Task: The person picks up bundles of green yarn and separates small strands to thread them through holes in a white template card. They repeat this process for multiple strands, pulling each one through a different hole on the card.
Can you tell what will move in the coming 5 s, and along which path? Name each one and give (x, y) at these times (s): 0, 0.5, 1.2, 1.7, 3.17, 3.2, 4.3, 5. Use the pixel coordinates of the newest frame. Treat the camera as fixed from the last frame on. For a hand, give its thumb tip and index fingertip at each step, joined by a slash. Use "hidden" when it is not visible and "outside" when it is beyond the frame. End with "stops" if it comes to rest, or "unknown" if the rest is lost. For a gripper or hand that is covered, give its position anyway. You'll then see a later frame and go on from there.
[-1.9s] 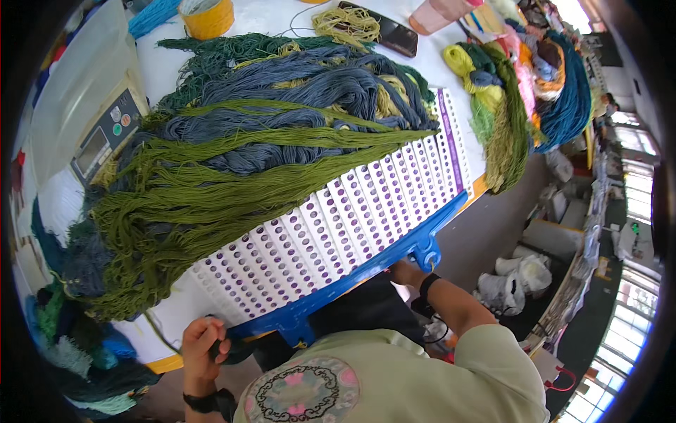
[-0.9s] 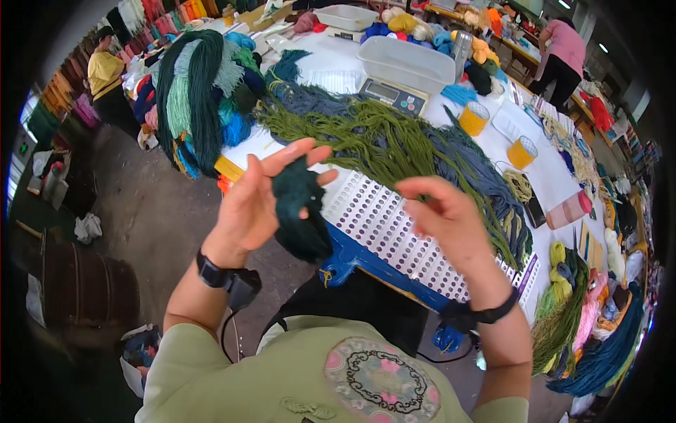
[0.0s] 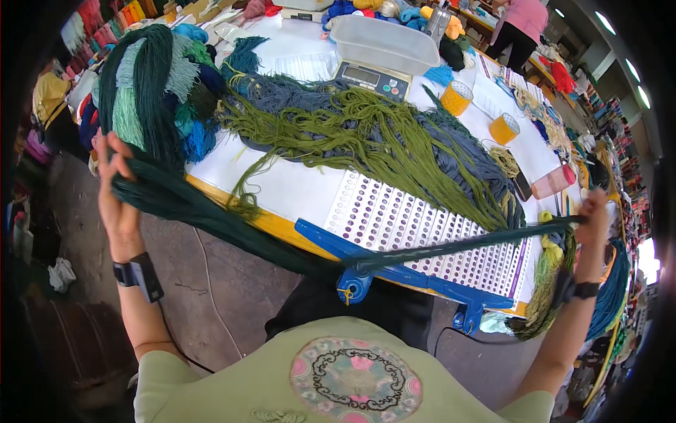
dark green yarn bundle: (195, 209) (236, 199) (295, 213) (276, 213) (299, 215) (297, 216) (262, 190) (274, 203)
dark green yarn strand: (465, 243) (465, 224) (461, 214) (438, 206) (352, 165) (350, 165) (344, 169) (334, 168)
left hand: (106, 163)/(99, 135) (342, 178)/(339, 180) (347, 174)/(346, 180) (309, 158)/(310, 162) (337, 169)/(338, 170) (335, 171)/(336, 170) (340, 172)/(339, 172) (318, 176)/(312, 180)
right hand: (591, 190)/(592, 189) (366, 172)/(364, 172) (355, 176)/(361, 174) (353, 186)/(360, 172) (351, 162)/(358, 176) (352, 160)/(357, 176) (354, 172)/(360, 171) (359, 176)/(358, 174)

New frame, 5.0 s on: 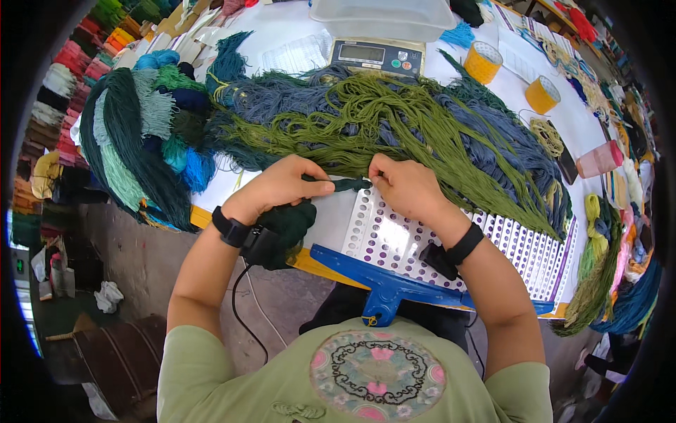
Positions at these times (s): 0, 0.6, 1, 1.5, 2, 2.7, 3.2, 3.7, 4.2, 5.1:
dark green yarn bundle: (285, 227) (265, 212) (286, 283) (219, 239) (284, 220) (324, 227) (329, 227) (306, 222) (311, 224) (332, 241)
dark green yarn strand: (343, 184) (260, 196) stops
dark green yarn strand: hidden hidden (300, 210) (483, 255) (532, 246) (501, 233) (502, 234) (498, 234) (497, 236) (387, 191)
left hand: (329, 189)/(325, 192) (204, 144)/(263, 117) (169, 232)/(245, 225) (142, 202)/(145, 167) (313, 134)/(319, 128) (378, 183)/(377, 186) (377, 189)/(376, 192) (334, 167)/(338, 168) (342, 169)/(344, 169) (379, 198)/(395, 191)
right hand: (380, 179)/(378, 176) (374, 186)/(376, 181) (317, 211)/(319, 205) (628, 190)/(620, 186) (409, 187)/(406, 193) (390, 190)/(393, 185) (391, 186)/(394, 182) (393, 185)/(394, 182) (391, 189)/(392, 184) (388, 194)/(390, 188)

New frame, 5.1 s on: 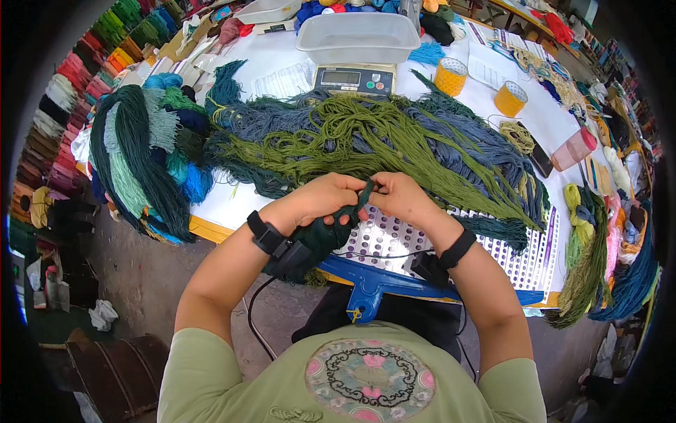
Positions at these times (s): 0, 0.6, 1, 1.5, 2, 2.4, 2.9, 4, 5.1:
dark green yarn bundle: (317, 241) (282, 229) (256, 198) (290, 229) (280, 232) (264, 214) (275, 241) (316, 239) (324, 239)
dark green yarn strand: (364, 196) (332, 174) (316, 179) (345, 191) (338, 186) (324, 185) hidden (271, 174) (271, 174)
dark green yarn strand: hidden hidden hidden hidden hidden hidden (314, 199) (502, 234) (492, 232)
left hand: (357, 201)/(372, 195) (290, 157)/(302, 158) (274, 147)/(274, 144) (333, 190)/(330, 188) (321, 185)/(320, 175) (221, 143)/(274, 131) (199, 173)/(292, 147) (367, 199)/(360, 197) (366, 198)/(365, 202)
right hand: (366, 199)/(368, 195) (364, 182)/(372, 191) (360, 182)/(372, 190) (369, 189)/(372, 186) (370, 188)/(372, 186) (359, 187)/(363, 179) (321, 198)/(318, 200) (386, 190)/(387, 186) (381, 190)/(384, 187)

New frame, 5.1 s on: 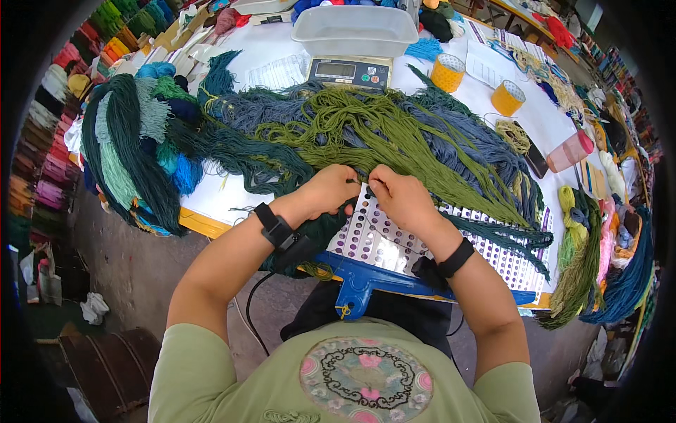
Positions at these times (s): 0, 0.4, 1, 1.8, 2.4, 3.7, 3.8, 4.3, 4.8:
dark green yarn bundle: (315, 233) (299, 230) (317, 239) (272, 219) (280, 211) (259, 235) (262, 216) (257, 232) (289, 231)
dark green yarn strand: (486, 231) (477, 229) (368, 190) (326, 162) (361, 186) (329, 175) (356, 176) (321, 174) (362, 184)
left hand: (358, 192)/(357, 196) (332, 170)/(334, 179) (362, 193)/(377, 184) (254, 141)/(259, 138) (344, 186)/(346, 179) (277, 167)/(278, 159) (339, 195)/(338, 185) (249, 160)/(258, 154) (352, 180)/(352, 176)
right hand: (374, 184)/(377, 181) (375, 187)/(376, 186) (369, 192)/(375, 187) (369, 178)/(375, 188) (371, 180)/(376, 187) (378, 162)/(376, 180) (381, 159)/(376, 179) (377, 171)/(378, 184) (371, 176)/(378, 189)

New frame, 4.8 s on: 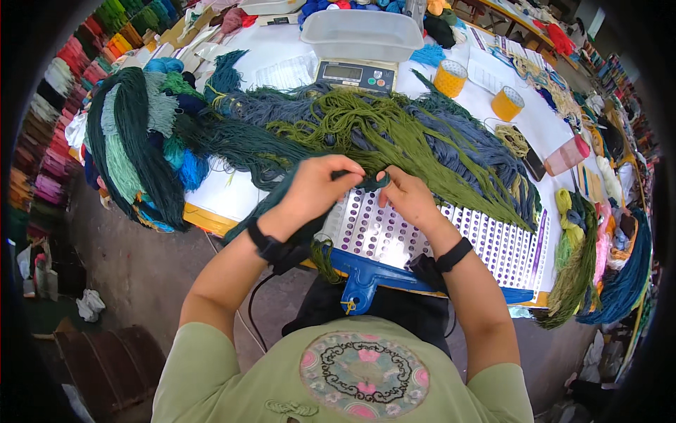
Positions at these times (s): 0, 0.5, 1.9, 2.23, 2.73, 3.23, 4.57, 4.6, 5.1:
dark green yarn bundle: (296, 227) (306, 223) (293, 206) (288, 260) (295, 266) (189, 221) (329, 230) (329, 230) (304, 225)
dark green yarn strand: (368, 183) (366, 191) (345, 183) (341, 182) (331, 180) (315, 175) stops
dark green yarn strand: hidden hidden hidden (319, 185) (372, 226) (538, 268) (500, 235) (501, 235) (487, 237)
left hand: (358, 178)/(358, 175) (363, 183)/(361, 180) (227, 136)/(299, 122) (199, 170)/(281, 195) (213, 207)/(290, 159) (146, 156)/(149, 130) (380, 193)/(376, 198) (380, 193)/(376, 198) (337, 163)/(337, 173)
right hand: (376, 175)/(383, 189) (378, 190)/(382, 188) (362, 183)/(366, 177) (320, 194)/(322, 183) (420, 176)/(410, 178) (611, 204)/(611, 196) (391, 191)/(395, 186) (391, 191)/(396, 186) (390, 197)/(396, 187)

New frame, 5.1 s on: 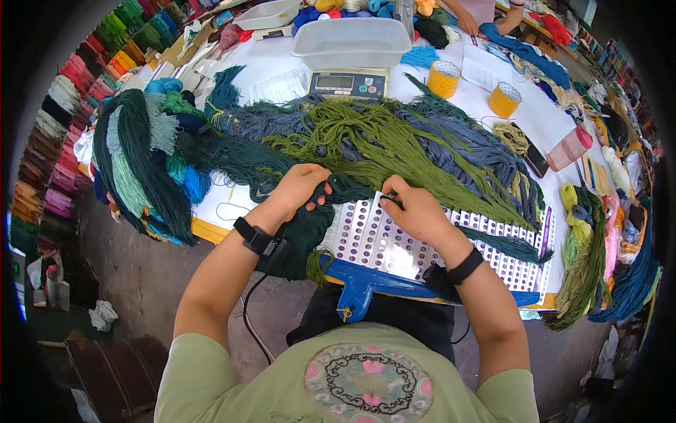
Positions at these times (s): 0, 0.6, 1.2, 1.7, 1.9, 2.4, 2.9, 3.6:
dark green yarn bundle: (301, 235) (326, 251) (250, 211) (318, 236) (310, 235) (293, 235) (313, 221) (309, 236)
dark green yarn strand: (486, 239) (379, 207) (318, 171) (372, 201) (367, 198) (352, 193) hidden hidden
left hand: (330, 173)/(331, 182) (380, 213)/(391, 209) (215, 130)/(220, 129) (369, 202)/(364, 199) (352, 198)/(348, 195) (333, 188)/(330, 182) (260, 157)/(339, 139) (225, 156)/(333, 140)
right hand: (384, 203)/(390, 193) (377, 201)/(381, 192) (379, 195)/(387, 194) (382, 198)/(390, 193) (388, 193)/(390, 191) (386, 192)/(387, 190) (338, 206)/(347, 187) (358, 214)/(353, 215)

